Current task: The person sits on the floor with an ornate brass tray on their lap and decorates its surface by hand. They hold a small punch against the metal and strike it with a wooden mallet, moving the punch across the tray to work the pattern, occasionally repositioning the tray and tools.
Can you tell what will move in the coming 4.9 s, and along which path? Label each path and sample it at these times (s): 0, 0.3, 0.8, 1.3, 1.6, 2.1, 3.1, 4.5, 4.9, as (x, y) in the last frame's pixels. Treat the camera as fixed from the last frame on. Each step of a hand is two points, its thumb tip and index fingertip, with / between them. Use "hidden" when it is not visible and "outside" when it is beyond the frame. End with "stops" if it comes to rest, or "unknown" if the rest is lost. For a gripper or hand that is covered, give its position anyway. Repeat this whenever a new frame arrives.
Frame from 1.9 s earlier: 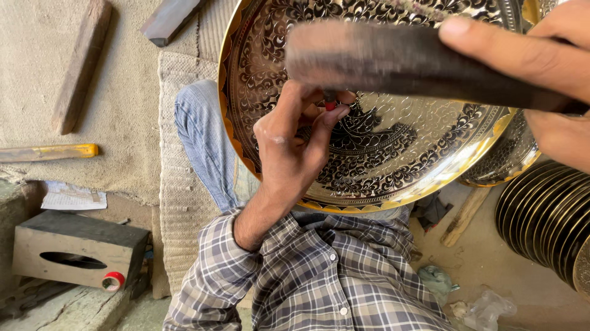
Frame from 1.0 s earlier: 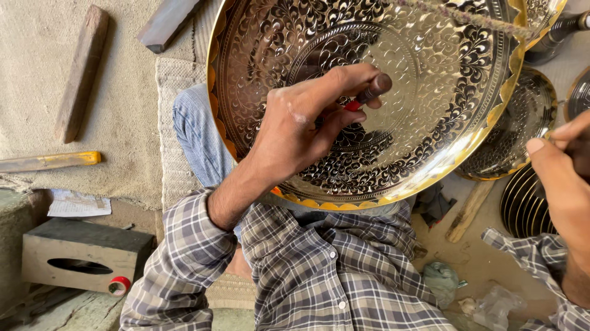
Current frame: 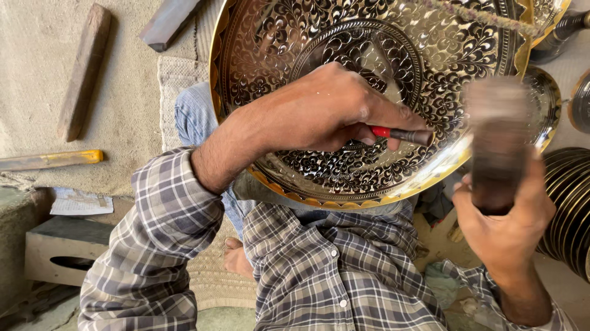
metal punch with red band: (392, 134) (353, 81) (347, 88) (382, 113) (385, 131) (326, 91) (208, 13) (298, 110) (371, 67)
dark wooden mallet: (498, 147) (494, 128) (579, 112) (479, 117) (470, 143) (511, 196) (554, 45) (539, 156) (526, 150)
left hand: (375, 132)/(430, 122) (364, 96)/(377, 62) (349, 94)/(351, 63) (372, 117)/(406, 96) (369, 130)/(411, 122) outside (212, 13)/(207, 42) (303, 116)/(313, 91) (383, 91)/(380, 38)
right hand: (465, 181)/(528, 145) (477, 170)/(535, 136) (529, 138)/(542, 117) (505, 169)/(528, 131) (473, 181)/(517, 158) (433, 184)/(499, 173) (492, 65)/(537, 18) (445, 149)/(488, 132) (425, 161)/(458, 141)

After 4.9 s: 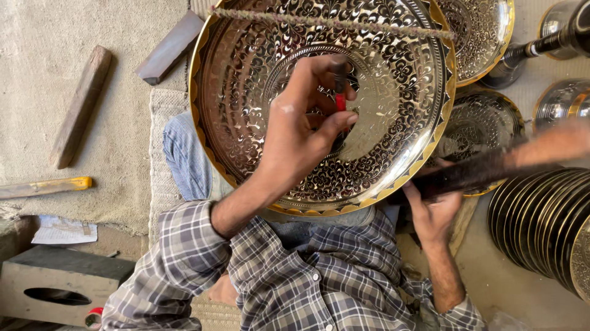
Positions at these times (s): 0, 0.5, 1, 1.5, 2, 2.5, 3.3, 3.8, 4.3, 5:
metal punch with red band: (340, 90) (350, 91) (359, 98) (371, 99) (387, 113) (372, 103) (399, 134) (399, 165) (376, 113) (349, 112)
dark wooden mallet: (498, 165) (527, 159) (559, 171) (535, 72) (493, 105) (496, 101) (496, 161) (498, 199) (538, 167) (498, 89)
left hand: (354, 111)/(345, 65) (361, 106)/(349, 61) (359, 108)/(359, 70) (368, 110)/(377, 72) (376, 124)/(402, 86) (369, 116)/(379, 73) (382, 143)/(418, 118) (376, 163)/(427, 162) (364, 126)/(387, 89) (354, 118)/(353, 93)
right hand: (407, 181)/(436, 161) (469, 174)/(503, 145) (536, 154)/(545, 157) (503, 139)/(512, 105) (491, 168)/(538, 107) (502, 155)/(515, 124) (474, 197)/(543, 160) (440, 211)/(502, 196) (494, 187)/(532, 169) (491, 146)/(496, 112)

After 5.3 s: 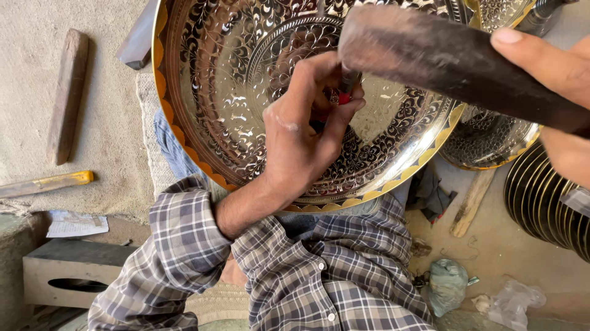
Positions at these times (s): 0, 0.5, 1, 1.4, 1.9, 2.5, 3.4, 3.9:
metal punch with red band: (346, 89) (406, 133) (405, 134) (396, 103) (383, 102) (350, 97) (386, 100) (400, 119)
dark wooden mallet: (456, 64) (477, 153) (521, 186) (569, 160) (550, 96) (496, 54) (541, 67) (480, 121)
left hand: (356, 94)/(346, 59) (389, 140)/(433, 122) (384, 144)/(437, 126) (382, 117)/(416, 84) (367, 109)/(402, 77) (352, 106)/(353, 78) (374, 113)/(398, 76) (390, 130)/(432, 98)
right hand: (508, 115)/(532, 52) (437, 188)/(503, 164) (458, 188)/(535, 179) (531, 172)/(559, 160) (501, 145)/(518, 134) (496, 113)/(516, 115) (529, 141)/(541, 145) (487, 168)/(521, 152)

